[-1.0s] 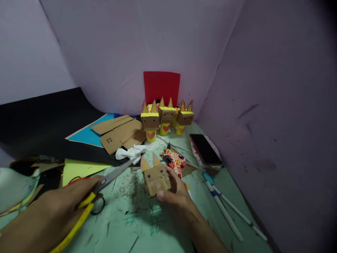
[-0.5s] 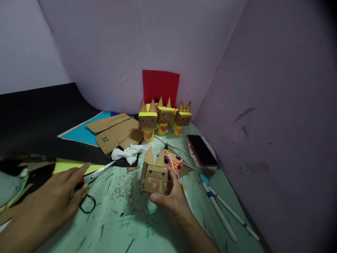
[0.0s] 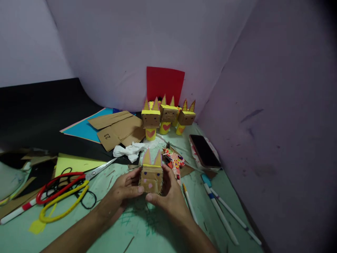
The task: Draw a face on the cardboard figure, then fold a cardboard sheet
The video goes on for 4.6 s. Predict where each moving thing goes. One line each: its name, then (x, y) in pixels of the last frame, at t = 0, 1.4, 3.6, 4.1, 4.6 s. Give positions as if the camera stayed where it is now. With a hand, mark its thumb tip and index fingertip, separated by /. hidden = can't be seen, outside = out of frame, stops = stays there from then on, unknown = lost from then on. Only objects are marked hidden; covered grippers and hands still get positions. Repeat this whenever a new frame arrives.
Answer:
cardboard figure head with pink ears: (152, 177) (133, 158) (143, 167) stops
white marker with purple band: (236, 218) (236, 218) (213, 215) (201, 204) (188, 193)
left hand: (147, 187)/(153, 167) (130, 169)/(128, 154) (139, 181)/(126, 159) (152, 230)/(142, 243) (123, 165)/(122, 172)
right hand: (145, 199)/(159, 165) (147, 200)/(149, 203) (209, 219)/(203, 211) unknown

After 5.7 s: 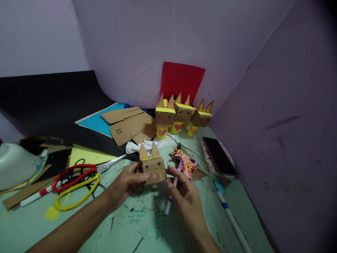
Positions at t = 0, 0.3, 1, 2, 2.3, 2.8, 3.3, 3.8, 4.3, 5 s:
cardboard figure head with pink ears: (153, 169) (157, 180) (161, 185) stops
white marker with purple band: (173, 188) (218, 189) (212, 210) (204, 203) (207, 203) (206, 204) stops
left hand: (151, 176)/(157, 165) (153, 185)/(162, 172) (161, 192)/(166, 178) (161, 192)/(164, 177) (161, 191)/(164, 177) (161, 192)/(164, 177) stops
right hand: (171, 181)/(170, 167) (205, 178)/(201, 165) (191, 197)/(179, 198) (183, 194)/(175, 194) (186, 193)/(177, 196) (183, 195)/(176, 194) (181, 196)/(174, 195) (181, 194)/(175, 196) (184, 193)/(176, 194) (180, 196)/(175, 196)

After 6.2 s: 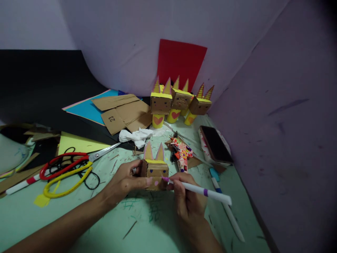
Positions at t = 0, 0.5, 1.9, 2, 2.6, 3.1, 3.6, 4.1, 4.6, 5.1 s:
white marker with purple band: (197, 190) (196, 188) (199, 192) (202, 193) (202, 192) (199, 189) (201, 193) (204, 195) (201, 194) (198, 193)
left hand: (155, 180)/(158, 166) (156, 180)/(159, 165) (154, 179)/(158, 164) (154, 178)/(158, 163) (155, 179)/(159, 165) (151, 187)/(155, 154) (154, 185)/(155, 160) (154, 184)/(156, 159) (154, 186)/(155, 160) (154, 188)/(154, 161)
right hand: (174, 182)/(168, 183) (171, 183)/(166, 183) (177, 182)/(172, 186) (178, 182)/(172, 185) (178, 180)/(173, 184) (179, 176)/(171, 172) (176, 183)/(172, 182) (181, 182)/(172, 177) (176, 182)/(170, 180) (174, 182)/(168, 182)

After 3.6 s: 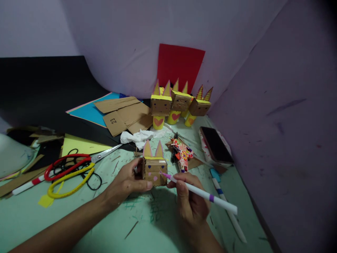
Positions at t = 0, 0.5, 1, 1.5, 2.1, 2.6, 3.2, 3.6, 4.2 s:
cardboard figure head with pink ears: (155, 170) (155, 170) (156, 172) (156, 172) (157, 172) (156, 172) (156, 171) (154, 167) (160, 163)
white marker with purple band: (201, 193) (203, 194) (200, 193) (197, 193) (197, 190) (197, 190) (197, 190) (197, 187) (186, 178)
left hand: (154, 185)/(156, 160) (155, 184)/(156, 160) (155, 186)/(155, 161) (155, 188)/(155, 162) (155, 187)/(155, 162) (154, 187)/(154, 163) (154, 187)/(155, 163) (153, 181)/(155, 158) (143, 166)/(144, 156)
right hand: (176, 183)/(172, 182) (181, 182)/(172, 177) (176, 182)/(170, 180) (174, 182)/(168, 182) (176, 181)/(170, 181) (174, 183)/(170, 181) (174, 181)/(169, 180) (180, 173)/(184, 161) (170, 172)/(175, 163)

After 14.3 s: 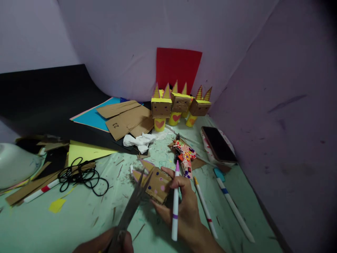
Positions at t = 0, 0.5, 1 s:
cardboard figure head with pink ears: (156, 184) (155, 181) (159, 178)
scissors with red and yellow handles: hidden (97, 188) (99, 175)
right hand: (154, 202)/(170, 190) (148, 203)/(169, 187) (154, 203)/(175, 185)

